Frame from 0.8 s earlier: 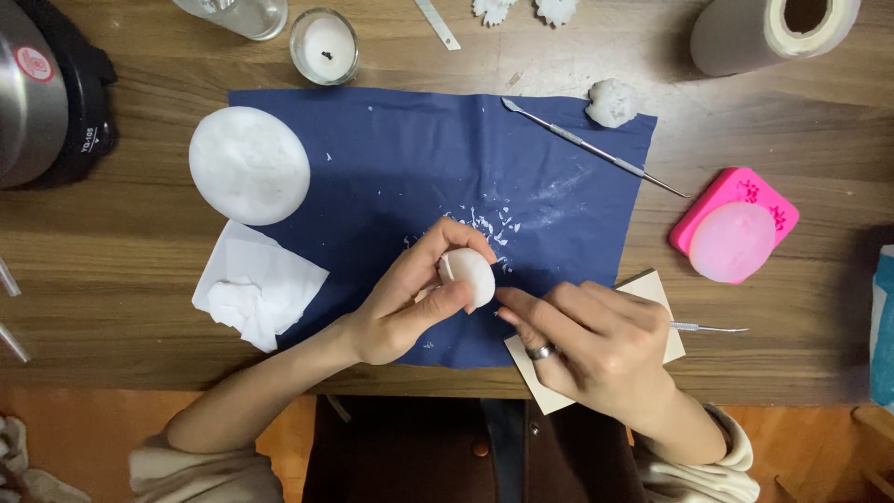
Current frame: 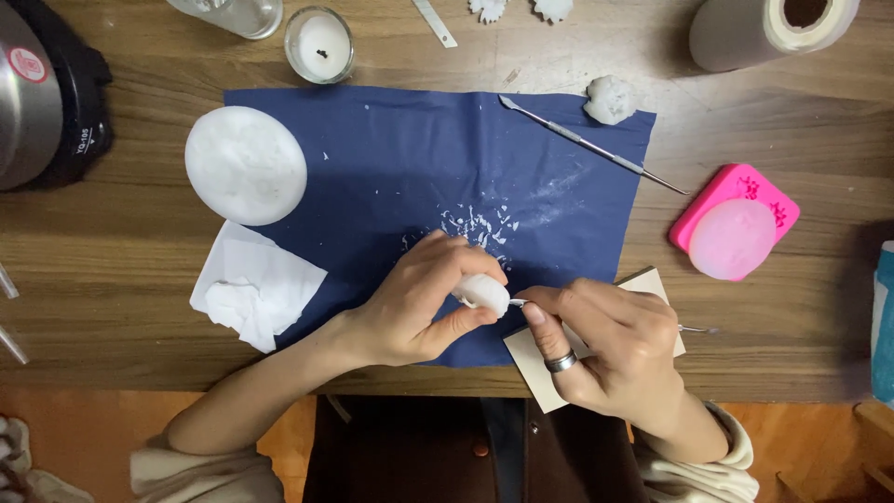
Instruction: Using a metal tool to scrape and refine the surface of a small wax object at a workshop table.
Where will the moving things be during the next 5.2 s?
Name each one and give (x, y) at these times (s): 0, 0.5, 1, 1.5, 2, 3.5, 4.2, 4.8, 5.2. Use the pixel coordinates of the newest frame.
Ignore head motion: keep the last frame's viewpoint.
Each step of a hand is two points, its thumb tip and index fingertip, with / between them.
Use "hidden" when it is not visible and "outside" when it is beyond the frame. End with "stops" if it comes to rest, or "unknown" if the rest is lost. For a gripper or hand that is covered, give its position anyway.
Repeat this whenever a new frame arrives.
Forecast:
small white wax piece: (482, 293) (480, 297) (480, 295) (482, 292) (464, 283) (471, 291) (485, 310) (483, 310) (479, 305)
left hand: (494, 311)/(494, 283) (494, 314)/(491, 284) (495, 312)/(489, 283) (496, 303)/(489, 278) (459, 289)/(482, 277) (476, 309)/(491, 292) (507, 313)/(489, 288) (484, 292)/(493, 288) (498, 294)/(486, 285)
right hand: (536, 308)/(529, 308) (525, 310)/(518, 306) (521, 313)/(518, 309) (511, 319)/(509, 314) (523, 306)/(501, 295) (538, 306)/(530, 293) (536, 306)/(530, 306) (539, 309)/(534, 310) (539, 313)/(516, 298)

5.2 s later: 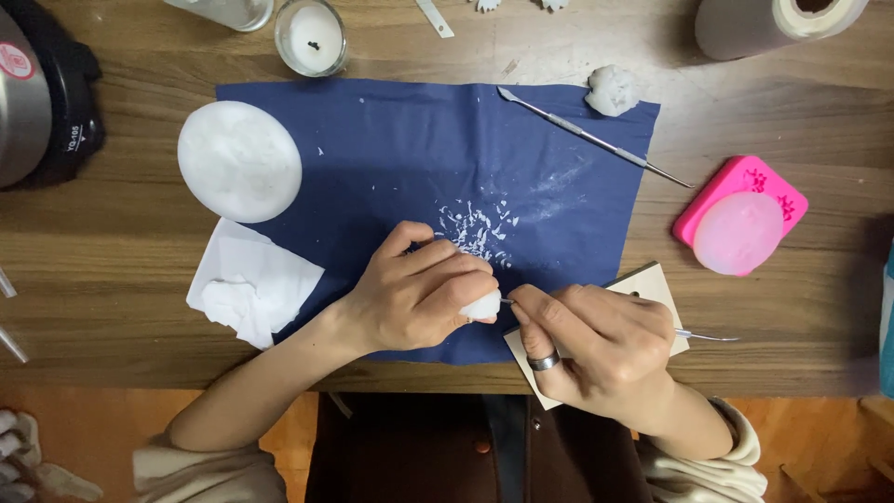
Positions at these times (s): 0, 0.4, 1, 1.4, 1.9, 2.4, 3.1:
small white wax piece: (478, 302) (476, 300) (476, 300) (477, 298) (470, 288) (465, 276) (479, 288)
thin metal carving tool with curved tip: (619, 321) (621, 323) (621, 322) (624, 323) (599, 328) (618, 314) (620, 315)
left hand: (497, 290)/(484, 282) (501, 299)/(483, 282) (500, 296)/(481, 281) (497, 293)/(482, 279) (497, 302)/(491, 266) (487, 281)/(496, 254) (487, 292)/(498, 269)
right hand: (538, 311)/(516, 295) (530, 309)/(514, 295) (528, 313)/(512, 294) (524, 311)/(514, 293) (489, 327)/(486, 321) (531, 297)/(523, 301) (528, 296)/(525, 294)

